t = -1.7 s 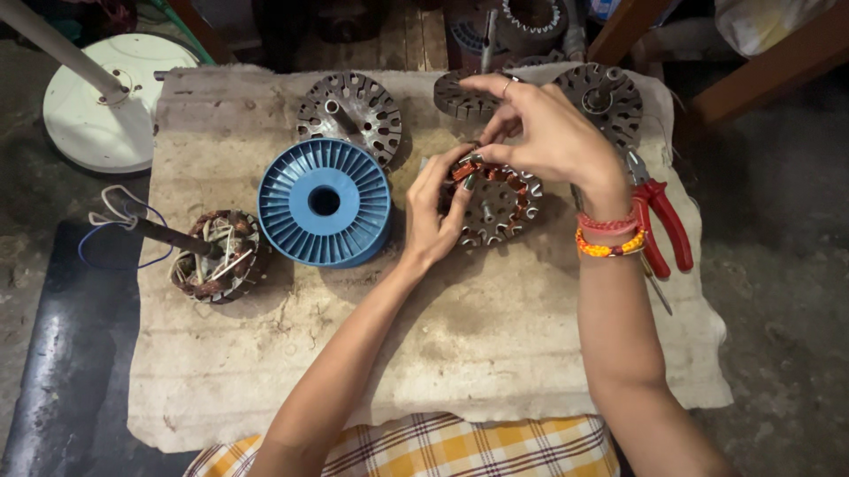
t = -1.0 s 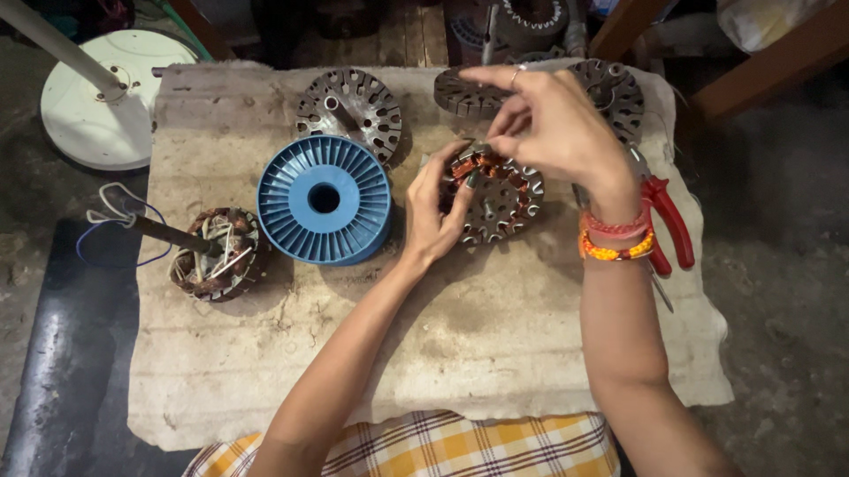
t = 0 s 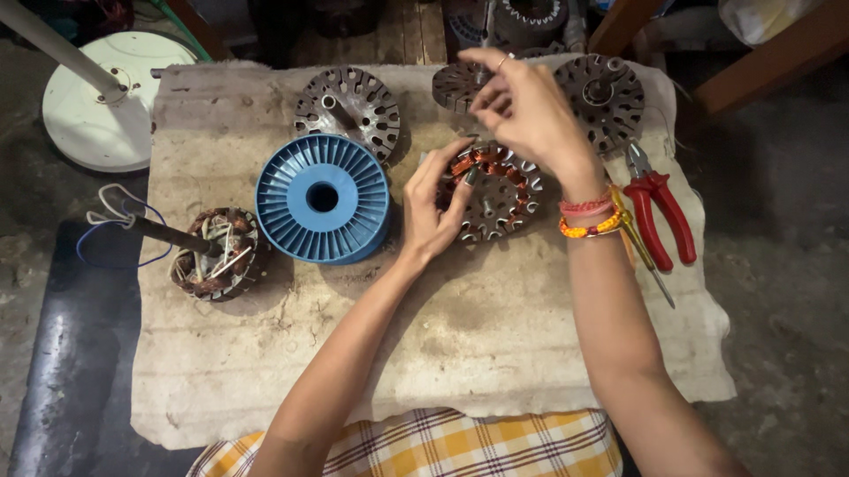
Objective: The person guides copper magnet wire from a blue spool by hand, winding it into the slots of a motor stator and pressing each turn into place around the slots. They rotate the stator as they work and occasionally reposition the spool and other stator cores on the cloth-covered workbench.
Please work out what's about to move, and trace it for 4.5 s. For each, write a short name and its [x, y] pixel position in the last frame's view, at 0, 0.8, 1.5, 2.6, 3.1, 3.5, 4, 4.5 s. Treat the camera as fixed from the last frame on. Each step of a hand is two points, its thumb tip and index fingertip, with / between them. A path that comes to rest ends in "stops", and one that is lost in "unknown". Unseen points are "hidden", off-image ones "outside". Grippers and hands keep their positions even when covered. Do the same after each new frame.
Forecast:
thin copper magnet wire: [472, 122] [479, 129] [485, 104] [503, 135] [496, 113] [501, 87] [476, 125] [467, 143]
right hand: [481, 111]/[466, 50] [489, 114]/[476, 46] [494, 87]/[492, 13] [517, 126]/[487, 48] [510, 107]/[498, 23] [513, 71]/outside [486, 120]/[491, 57] [474, 142]/[460, 54]

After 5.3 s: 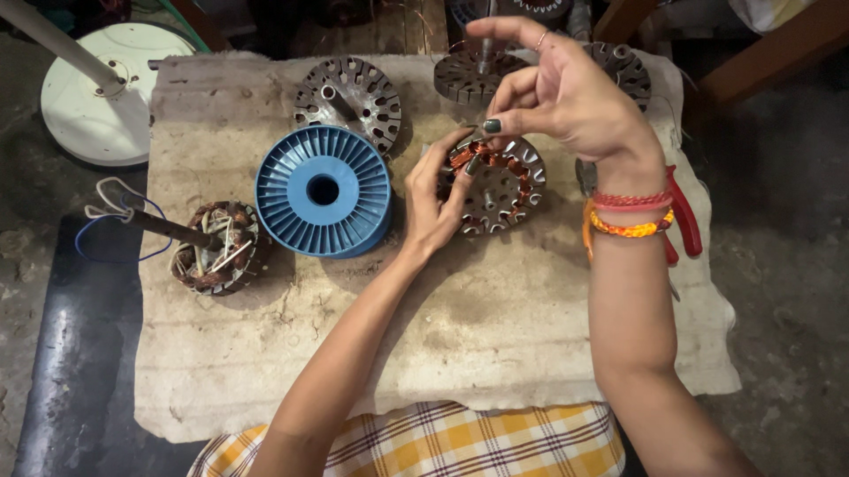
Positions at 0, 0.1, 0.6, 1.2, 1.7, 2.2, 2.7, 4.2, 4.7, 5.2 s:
thin copper magnet wire: [483, 130] [480, 129] [473, 148] [506, 130] [492, 93] [478, 97] [470, 129] [542, 105] [549, 97] [499, 120]
right hand: [491, 128]/[473, 30] [488, 122]/[473, 30] [484, 162]/[441, 60] [521, 116]/[490, 49] [509, 80]/[495, 16] [483, 87]/[484, 9] [482, 120]/[480, 40] [563, 96]/[557, 6] [571, 77]/outside [508, 117]/[517, 52]

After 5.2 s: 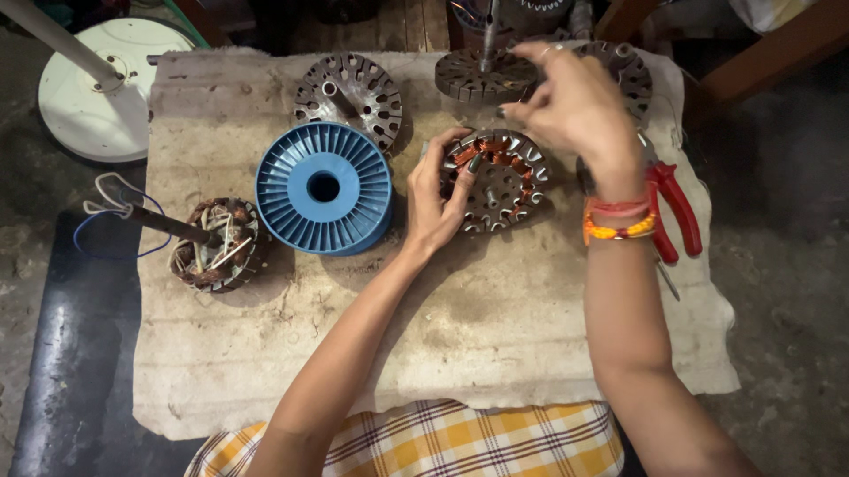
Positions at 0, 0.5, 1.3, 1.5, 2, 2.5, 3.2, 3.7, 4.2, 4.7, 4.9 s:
thin copper magnet wire: [501, 117] [470, 128] [550, 83] [560, 84] [517, 121] [504, 122] [520, 84] [483, 111] [469, 126] [510, 103] [511, 92]
right hand: [510, 114]/[520, 48] [489, 114]/[468, 50] [565, 68]/[558, 6] [578, 68]/[574, 6] [526, 114]/[506, 61] [509, 111]/[493, 67] [534, 67]/[530, 28] [496, 108]/[499, 82] [479, 120]/[457, 79] [518, 92]/[496, 57] [518, 77]/[499, 41]

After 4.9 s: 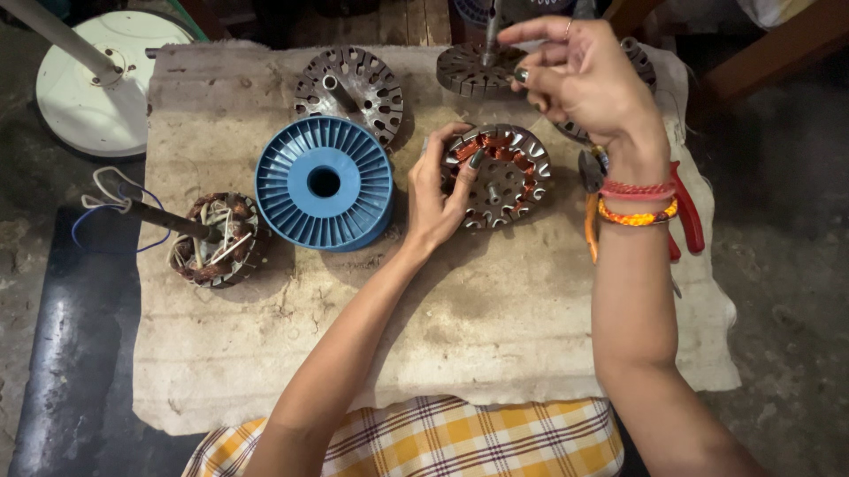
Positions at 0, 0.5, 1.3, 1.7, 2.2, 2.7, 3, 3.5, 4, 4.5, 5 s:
thin copper magnet wire: [515, 87] [553, 71] [524, 102] [501, 118] [482, 121] [475, 122] [473, 126] [542, 107] [536, 118] [513, 119] [480, 101]
right hand: [522, 73]/[503, 36] [579, 23]/[573, 1] [536, 89]/[539, 38] [511, 117]/[491, 54] [490, 115]/[480, 53] [487, 116]/[466, 51] [478, 120]/[455, 54] [546, 100]/[536, 36] [551, 96]/[553, 51] [526, 112]/[513, 44] [496, 85]/[488, 24]

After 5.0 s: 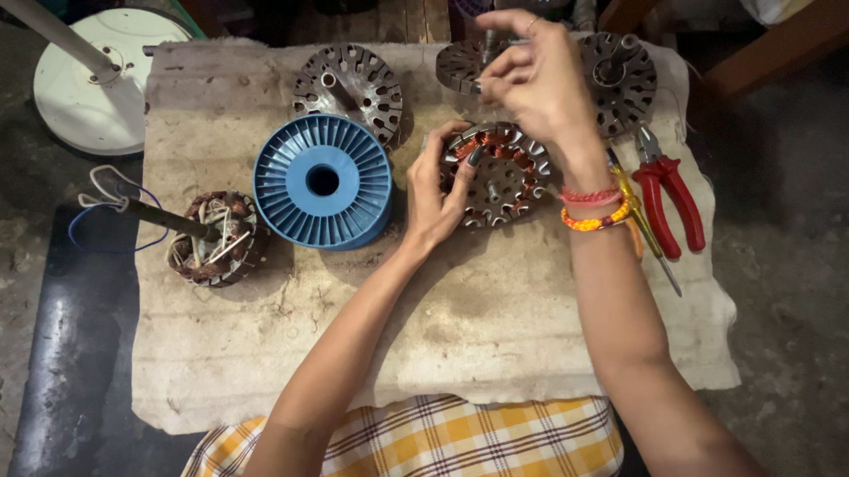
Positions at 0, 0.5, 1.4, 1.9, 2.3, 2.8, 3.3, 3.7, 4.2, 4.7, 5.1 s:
thin copper magnet wire: [479, 98] [468, 102] [475, 118] [471, 120] [477, 112] [513, 105] [565, 81] [584, 76] [489, 117] [476, 115] [489, 115]
right hand: [494, 82]/[487, 21] [479, 86]/[472, 22] [484, 108]/[467, 35] [482, 114]/[460, 45] [486, 100]/[474, 25] [534, 70]/[516, 15] [623, 26]/[640, 14] [620, 15]/[661, 7] [501, 112]/[488, 93] [494, 101]/[469, 92] [506, 114]/[488, 101]

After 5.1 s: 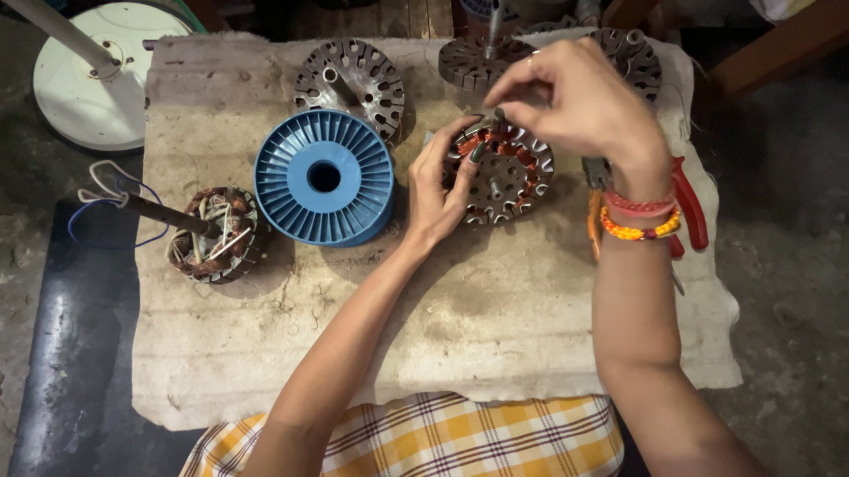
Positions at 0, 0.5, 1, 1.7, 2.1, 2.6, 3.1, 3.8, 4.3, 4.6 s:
thin copper magnet wire: [492, 111] [547, 111] [544, 92] [523, 124] [529, 109] [503, 87] [474, 99] [512, 114] [564, 108] [585, 111]
right hand: [509, 110]/[491, 96] [570, 92]/[574, 78] [548, 84]/[548, 53] [536, 121]/[527, 106] [534, 93]/[527, 84] [514, 76]/[507, 69] [486, 87]/[476, 85] [518, 113]/[512, 113] [595, 110]/[582, 108] [611, 106]/[605, 114]

